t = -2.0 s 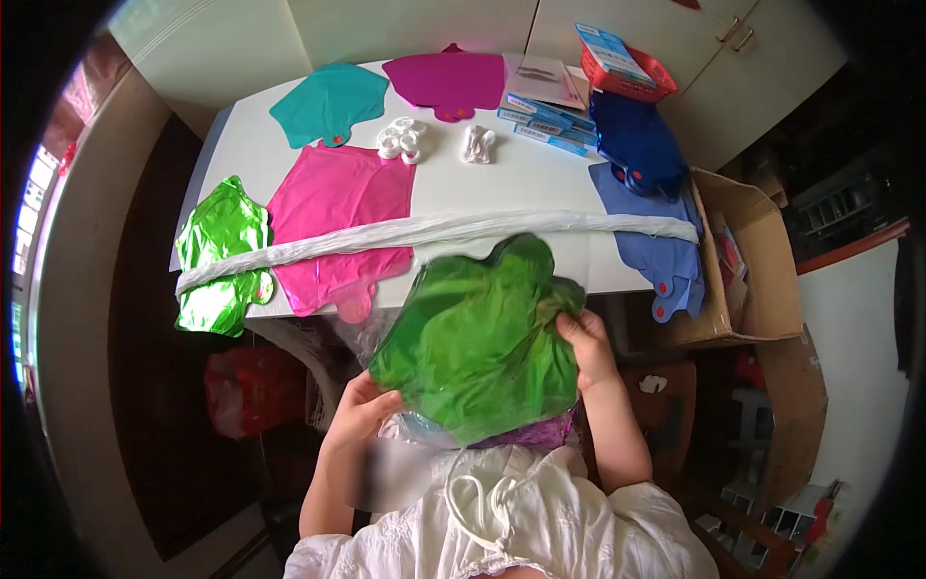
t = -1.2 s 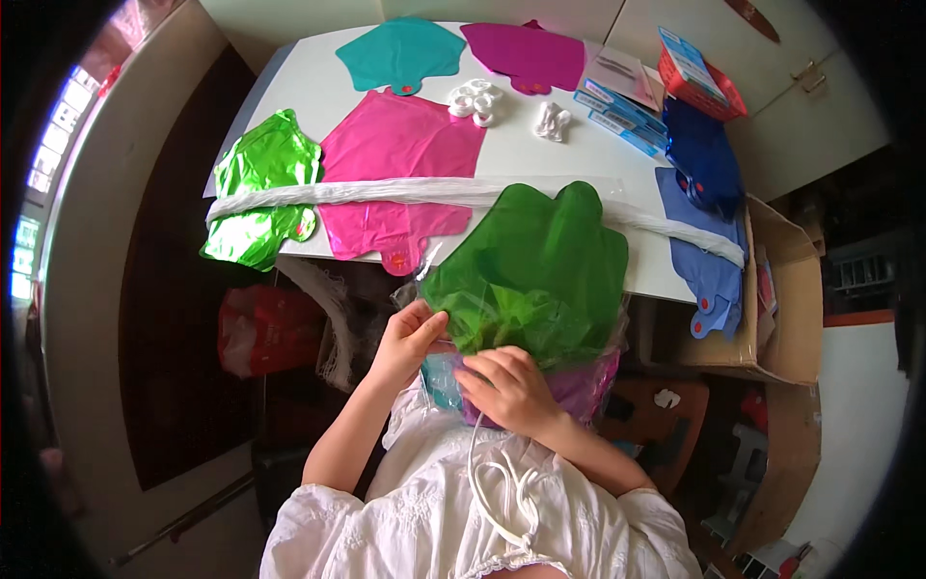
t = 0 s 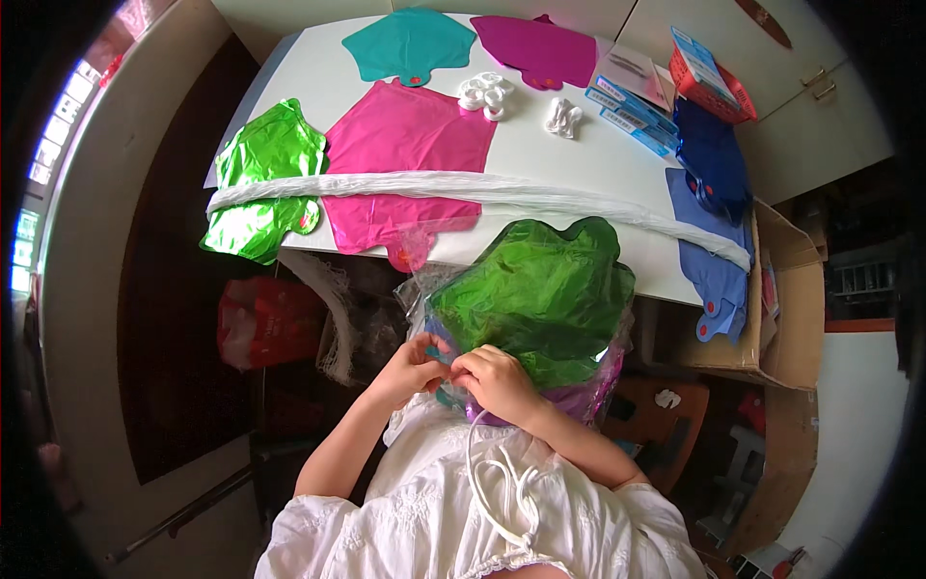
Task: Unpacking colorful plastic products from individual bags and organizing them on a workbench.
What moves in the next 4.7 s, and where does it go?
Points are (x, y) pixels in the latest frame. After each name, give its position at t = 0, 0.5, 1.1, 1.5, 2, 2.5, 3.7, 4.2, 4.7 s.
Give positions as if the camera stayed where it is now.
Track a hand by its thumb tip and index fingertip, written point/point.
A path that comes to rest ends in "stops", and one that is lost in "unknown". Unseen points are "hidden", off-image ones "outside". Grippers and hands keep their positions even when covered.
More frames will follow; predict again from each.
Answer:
stack of green foil balloons: (535, 301) (535, 307) (527, 318) (530, 322) (500, 191) (529, 137) (472, 78) (499, 74) (487, 52)
clear plastic bag: (527, 310) (526, 316) (517, 326) (522, 332) (515, 224) (526, 172) (486, 97) (515, 92) (517, 102)
left hand: (451, 365)/(447, 355) (460, 355)/(459, 369) (446, 339)/(438, 325) (467, 354)/(468, 343) (395, 237)/(372, 206) (432, 123)/(416, 90) (388, 33)/(387, 17) (423, 12)/outside outside
right hand: (460, 378)/(460, 368) (475, 398)/(466, 395) (494, 421)/(490, 398) (489, 438)/(484, 428) (486, 450)/(487, 445) (565, 322)/(556, 318) (610, 307)/(637, 265) (690, 292)/(706, 255) (576, 175)/(598, 91)

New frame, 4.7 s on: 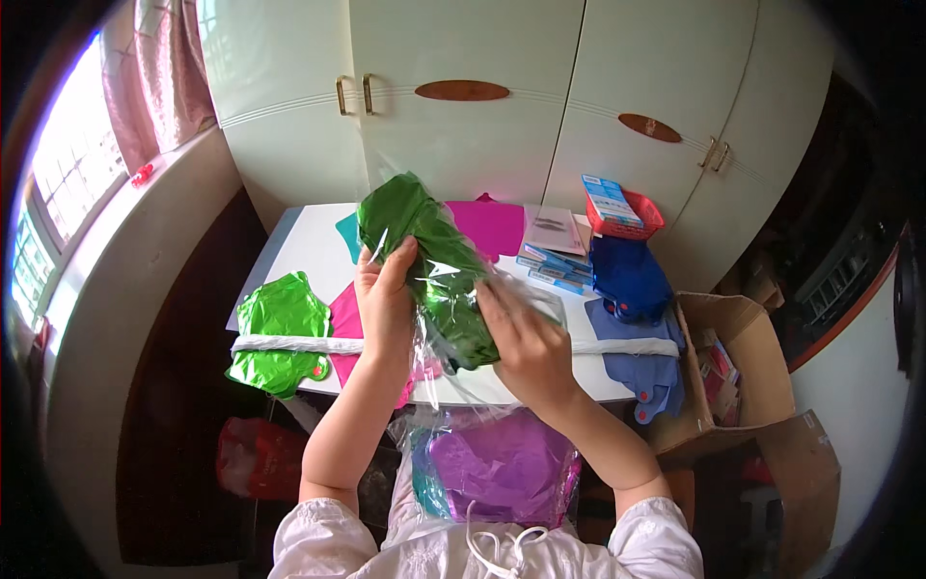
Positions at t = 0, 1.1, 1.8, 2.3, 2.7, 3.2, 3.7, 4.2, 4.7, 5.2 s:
stack of green foil balloons: (431, 268) (582, 332) (622, 350) (628, 342) (590, 355) (432, 361) (343, 411) (294, 420) (294, 365) (280, 337)
clear plastic bag: (446, 297) (285, 461) (388, 472) (379, 473) (370, 474) (359, 475) stops
long bundle of white strings: (340, 345) (340, 345) (340, 345) (340, 345) (340, 345) (340, 345) (340, 345) (276, 335) (262, 316) (256, 323)
left hand: (407, 239)/(404, 220) (240, 507)/(243, 507) (398, 485)/(394, 479) (402, 476)/(398, 481) (383, 470)/(381, 468) (321, 436)/(322, 436) (368, 472)/(371, 455) (320, 471)/(323, 460) (326, 392)/(332, 391) (305, 327)/(308, 323)
right hand: (492, 328)/(489, 279) (643, 338)/(627, 326) (678, 355)/(659, 354) (648, 350)/(641, 350) (626, 343)/(622, 339) (488, 325)/(485, 309) (345, 366)/(337, 363) (314, 343)/(318, 328) (295, 316)/(299, 309) (287, 328)/(288, 315)

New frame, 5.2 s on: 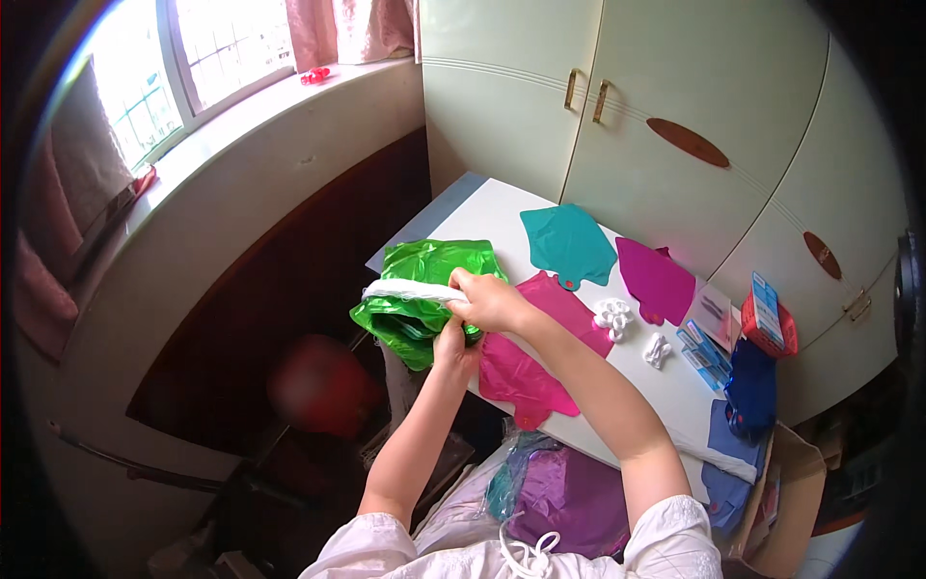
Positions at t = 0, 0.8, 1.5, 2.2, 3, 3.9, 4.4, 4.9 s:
long bundle of white strings: (434, 292) (433, 379) (558, 481) (460, 529) (532, 537) stops
left hand: (459, 303)/(460, 298) (369, 311)/(384, 298) (286, 340)/(298, 336) (154, 335)/(165, 323) (364, 370)/(372, 365) (359, 292)/(344, 293) (359, 350)/(342, 339) (531, 462)/(531, 433)
right hand: (451, 303)/(455, 288) (446, 413)/(444, 367) (739, 506)/(738, 502) (640, 575)/(640, 572) (540, 424)/(542, 394) (449, 359)/(468, 331) (563, 445)/(567, 417) (515, 559)/(509, 549)

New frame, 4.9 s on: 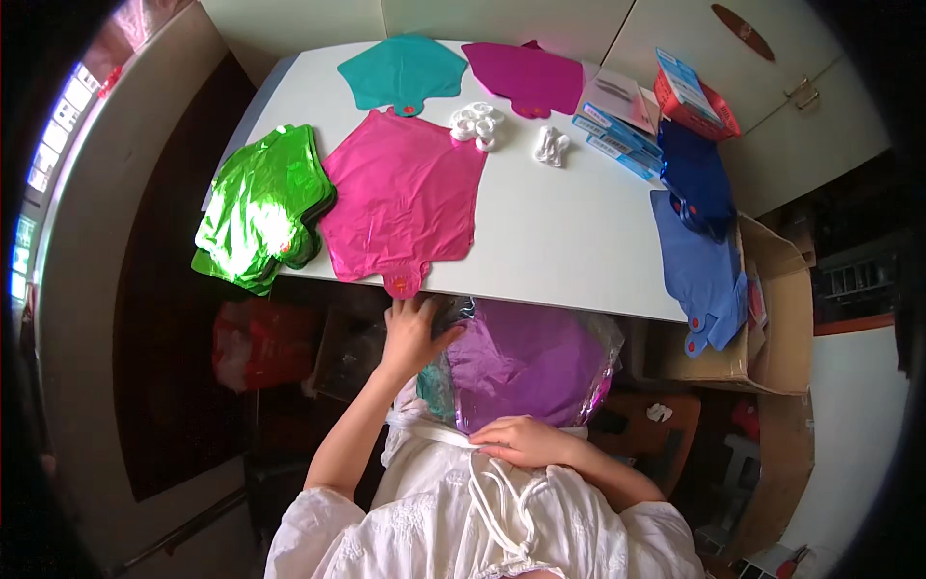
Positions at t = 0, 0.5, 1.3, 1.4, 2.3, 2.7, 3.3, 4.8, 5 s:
stack of purple foil balloons: (527, 365) (527, 371) (525, 389) (525, 386) (558, 361) (533, 372) (508, 364) (471, 363) (465, 339)
clear plastic bag: (530, 365) (523, 362) (524, 368) (524, 365) (543, 360) (529, 366) (508, 361) (478, 351) (470, 323)
left hand: (453, 330)/(438, 297) (475, 374)/(476, 365) (477, 370)/(478, 369) (477, 363)/(479, 364) (507, 375)/(497, 379) (447, 337)/(445, 340) (471, 365)/(456, 319) (398, 362)/(408, 331) (385, 356)/(392, 323)
right hand: (484, 452)/(474, 440) (542, 350)/(561, 307) (555, 344)/(564, 344) (562, 332)/(569, 332) (514, 384)/(531, 393) (520, 430)/(543, 439) (507, 396)/(526, 403) (607, 367)/(611, 311) (592, 402)/(562, 334)

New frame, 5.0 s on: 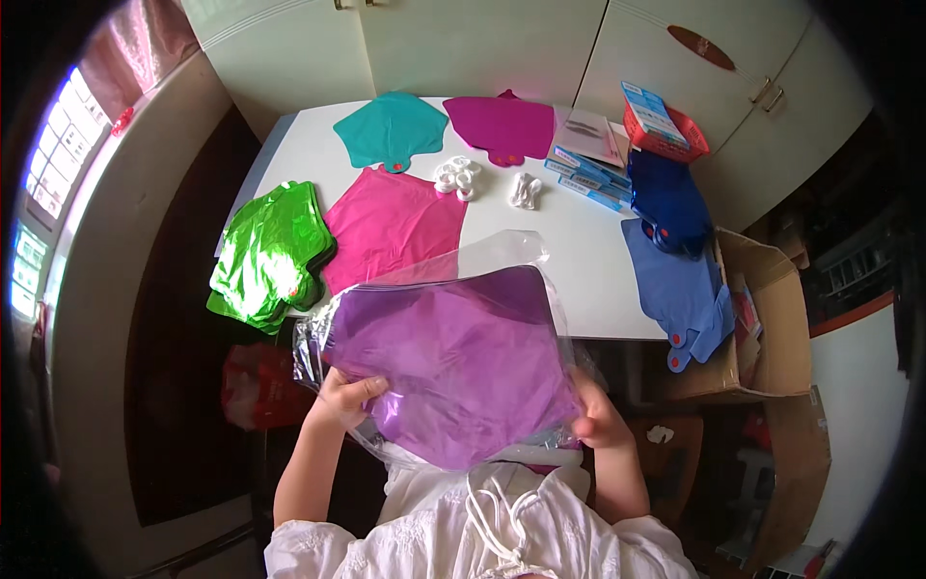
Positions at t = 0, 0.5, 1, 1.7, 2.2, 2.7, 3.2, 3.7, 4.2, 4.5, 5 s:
stack of purple foil balloons: (453, 369) (476, 390) (490, 386) (273, 156) (304, 144) (316, 142) (309, 148) stops
clear plastic bag: (457, 355) (479, 377) (505, 352) (565, 376) (570, 371) (562, 374) (553, 377) (558, 381) (560, 380) (559, 384) (556, 377)
teal foil balloon: (391, 129) (391, 129) (391, 129) (391, 129) (391, 129) (391, 129) (391, 129) (391, 129) (391, 129) (407, 125) (411, 123)
left hand: (383, 385)/(388, 356) (394, 420)/(401, 388) (419, 436)/(428, 422) (261, 194)/(265, 199) (307, 160)/(306, 166) (317, 155)/(322, 158) (315, 169)/(317, 167) (307, 164)/(314, 165) (376, 146)/(373, 133) (418, 148)/(406, 132) (430, 152)/(415, 134)
right hand: (567, 415)/(539, 358) (557, 386)/(545, 369) (588, 307)/(575, 302) (659, 315)/(641, 313) (641, 341)/(626, 336) (629, 340)/(616, 335) (623, 342)/(612, 336) (622, 345)/(612, 340) (621, 352)/(608, 345) (630, 364)/(613, 356) (620, 361)/(609, 355)

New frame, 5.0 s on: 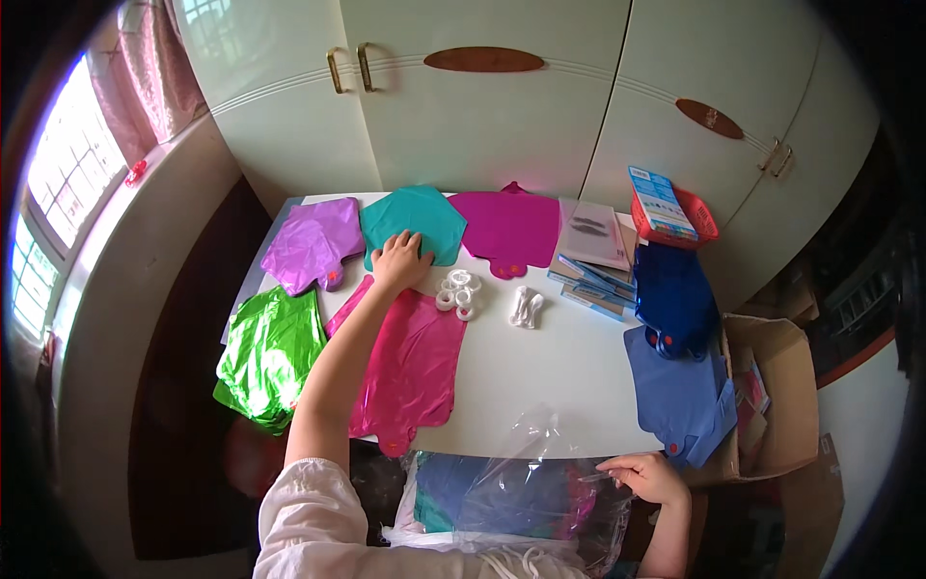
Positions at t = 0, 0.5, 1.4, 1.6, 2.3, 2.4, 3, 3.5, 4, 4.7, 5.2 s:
clear plastic bag: (547, 492) (499, 533) (351, 474) (381, 466) (371, 476) (363, 471) (334, 506) stops
bagged stack of blue foil balloons: (492, 495) (492, 495) (492, 495) (492, 495) (492, 495) (492, 495) (487, 494) (502, 493) (441, 504) (447, 495) (452, 494)
left hand: (431, 254)/(417, 232) (476, 524)/(497, 412) (333, 472)/(320, 464) (386, 469)/(379, 458) (382, 484)/(375, 477) (365, 479)/(355, 472) (432, 505)/(439, 503) (441, 503)/(446, 507) (373, 491)/(375, 501) (393, 507)/(387, 488) (424, 512)/(423, 505)
right hand: (612, 473)/(602, 468) (616, 455)/(598, 454) (511, 521)/(506, 508) (521, 525)/(515, 511) (437, 509)/(444, 474) (441, 505)/(444, 483) (439, 511)/(446, 506) (448, 510)/(460, 509) (461, 537)/(474, 540) (436, 521)/(449, 525) (416, 538)/(426, 532)

